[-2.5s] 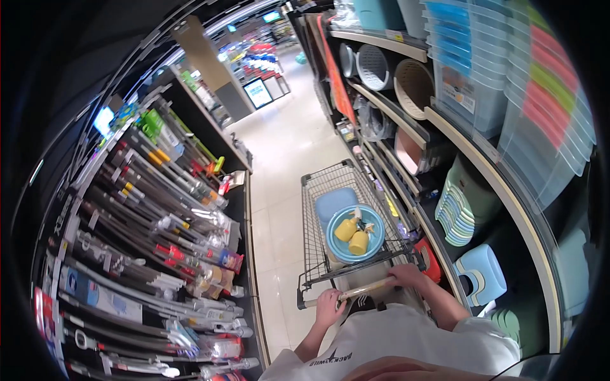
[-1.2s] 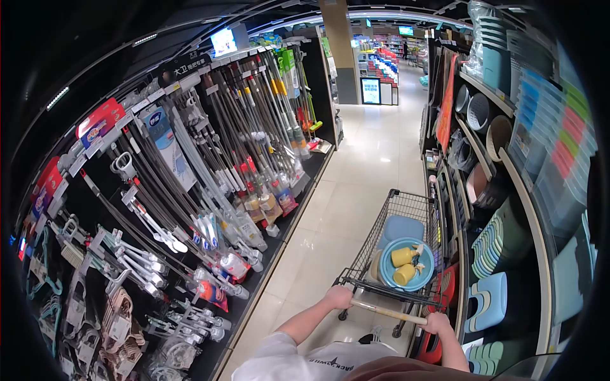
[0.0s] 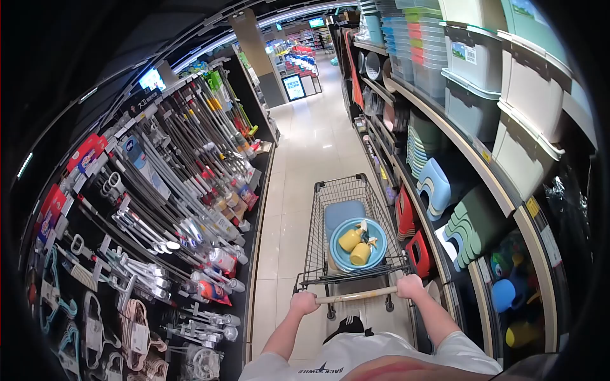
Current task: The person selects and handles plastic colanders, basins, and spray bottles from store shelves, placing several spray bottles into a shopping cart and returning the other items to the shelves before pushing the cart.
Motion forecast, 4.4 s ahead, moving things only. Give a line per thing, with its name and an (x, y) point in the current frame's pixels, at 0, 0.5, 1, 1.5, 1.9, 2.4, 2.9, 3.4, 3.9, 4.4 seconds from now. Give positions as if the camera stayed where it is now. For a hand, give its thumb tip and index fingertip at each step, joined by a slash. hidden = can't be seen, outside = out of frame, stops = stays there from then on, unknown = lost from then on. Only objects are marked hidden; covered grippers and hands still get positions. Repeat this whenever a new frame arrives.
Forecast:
wire shopping cart: (349, 238) (357, 282) (358, 326) (361, 362) outside outside outside outside outside outside
left hand: (318, 304)/(313, 302) (316, 344)/(311, 341) (313, 376)/(308, 371) outside outside outside outside outside outside outside
right hand: (400, 293)/(401, 290) (404, 340)/(405, 336) (400, 379)/(402, 375) outside outside outside outside outside outside unknown

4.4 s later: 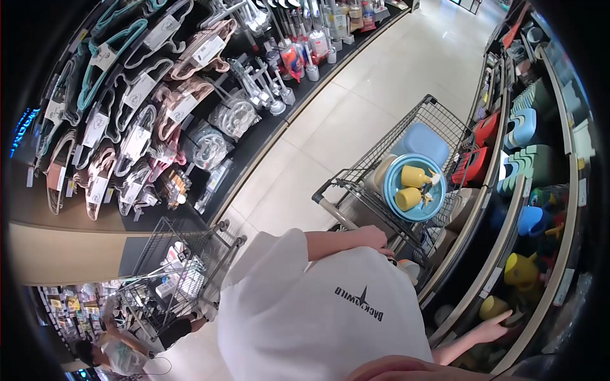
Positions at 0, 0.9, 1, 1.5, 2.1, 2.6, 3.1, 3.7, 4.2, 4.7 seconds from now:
wire shopping cart: (405, 171) (430, 182) (436, 187) (445, 196) (452, 216) (454, 224) (450, 220) (436, 213) stops
yellow spray bottle: (496, 309) (491, 279) (466, 247) (435, 209) stops
green spray bottle: (477, 344) (477, 344) (477, 344) (477, 344) (477, 344) (476, 341) (473, 312) (407, 231) (411, 248) (423, 257)
left hand: (390, 254)/(375, 250) (394, 261)/(385, 256) (395, 262)/(386, 258) (396, 271)/(383, 266) (393, 268)/(379, 265) (396, 267)/(383, 266) (400, 255)/(393, 259) (400, 229)/(403, 224) (407, 232)/(412, 226) (429, 248)/(439, 231)
right hand: (510, 310)/(516, 320) (479, 304)/(488, 302) (465, 279)/(474, 276) (429, 222)/(432, 215) (453, 258)/(459, 254) (494, 343)/(494, 351) (488, 336)/(490, 339) (427, 255)/(429, 250) (444, 271)/(444, 261) (467, 284)/(469, 276)

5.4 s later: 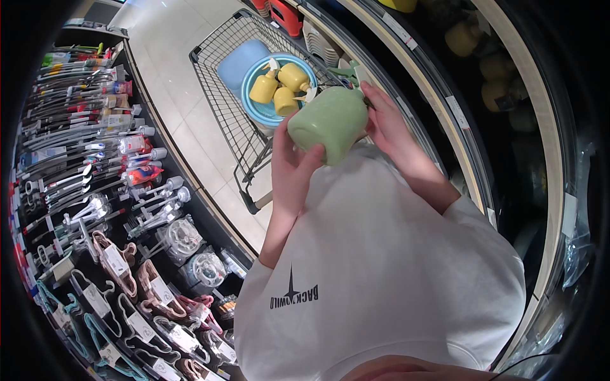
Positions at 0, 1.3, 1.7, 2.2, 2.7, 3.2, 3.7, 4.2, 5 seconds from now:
green spray bottle: (330, 122) (339, 121) (316, 120) (309, 121) (340, 127) (360, 141) (361, 140) (363, 130) (366, 132)
left hand: (322, 145)/(301, 114) (328, 144)/(303, 106) (279, 140)/(305, 107) (263, 139)/(302, 107) (336, 168)/(301, 115) (342, 172)/(332, 119) (347, 172)/(332, 117) (319, 131)/(324, 115) (324, 130)/(338, 116)
right hand: (367, 84)/(352, 85) (369, 84)/(349, 85) (359, 86)/(354, 65) (344, 115)/(318, 99) (376, 92)/(342, 67) (394, 101)/(360, 69) (395, 99)/(362, 69) (383, 102)/(366, 66) (385, 107)/(366, 72)

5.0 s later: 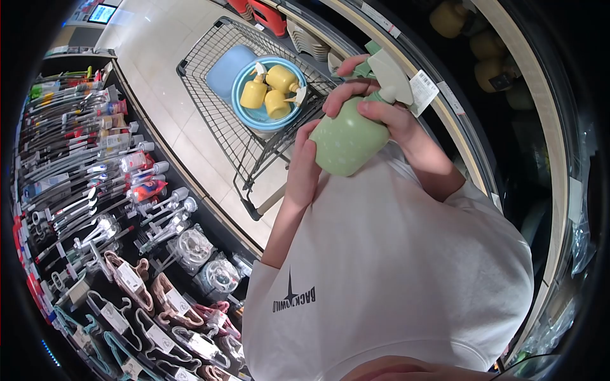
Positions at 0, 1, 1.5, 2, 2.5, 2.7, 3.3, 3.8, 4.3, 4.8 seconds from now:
green spray bottle: (352, 133) (354, 138) (343, 138) (298, 131) (288, 138) (286, 132) (348, 75) (461, 49) stops
left hand: (308, 137)/(323, 120) (311, 136)/(330, 123) (303, 153)/(326, 123) (253, 152)/(296, 118) (252, 156)/(294, 125) (258, 154)/(286, 124) (321, 143)/(309, 123) (317, 142)/(313, 127) (308, 147)/(308, 134) (299, 141)/(290, 133)
right hand: (364, 108)/(341, 73) (362, 110)/(339, 80) (348, 118)/(323, 68) (342, 106)/(342, 41) (330, 104)/(320, 95) (328, 107)/(321, 90) (389, 80)/(394, 62) (475, 49)/(486, 49) (483, 42)/(507, 43) (439, 66)/(446, 52)

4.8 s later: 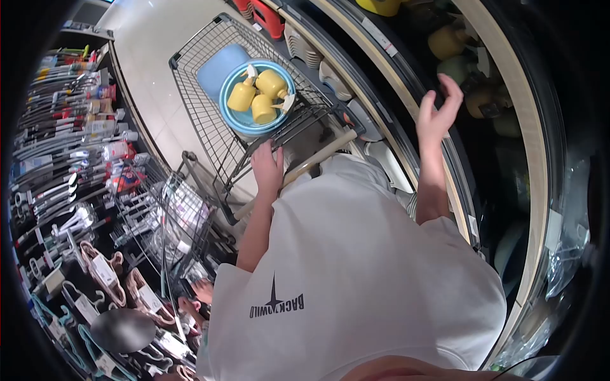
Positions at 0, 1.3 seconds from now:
wire shopping cart: (246, 110) (270, 137)
left hand: (281, 150)/(273, 141) (288, 176)/(277, 156)
right hand: (431, 91)/(440, 78) (340, 148)/(343, 148)

